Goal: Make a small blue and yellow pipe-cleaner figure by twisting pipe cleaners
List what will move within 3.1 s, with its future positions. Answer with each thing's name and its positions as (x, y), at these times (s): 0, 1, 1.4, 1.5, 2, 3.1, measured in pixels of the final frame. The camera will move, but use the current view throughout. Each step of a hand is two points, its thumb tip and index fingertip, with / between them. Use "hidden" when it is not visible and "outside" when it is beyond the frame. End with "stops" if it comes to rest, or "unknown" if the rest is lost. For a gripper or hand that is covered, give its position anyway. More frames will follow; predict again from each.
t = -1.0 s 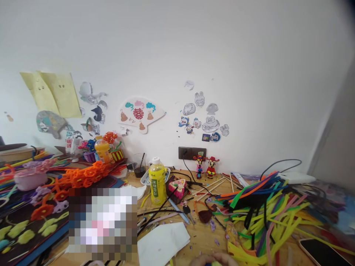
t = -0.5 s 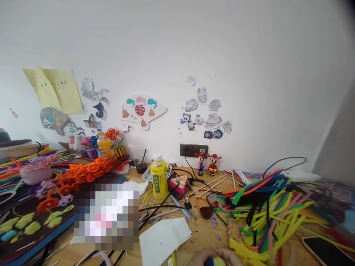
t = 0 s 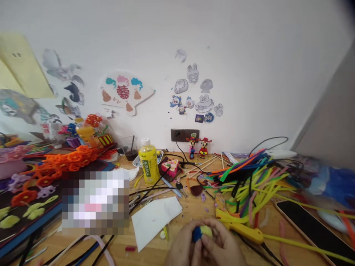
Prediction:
left hand: (197, 241)/(203, 226) (195, 239)/(195, 218) stops
right hand: (203, 235)/(202, 226) (202, 234)/(203, 214) (203, 236)/(199, 218) (203, 236)/(199, 220) (204, 236)/(203, 225) (204, 236)/(205, 228)

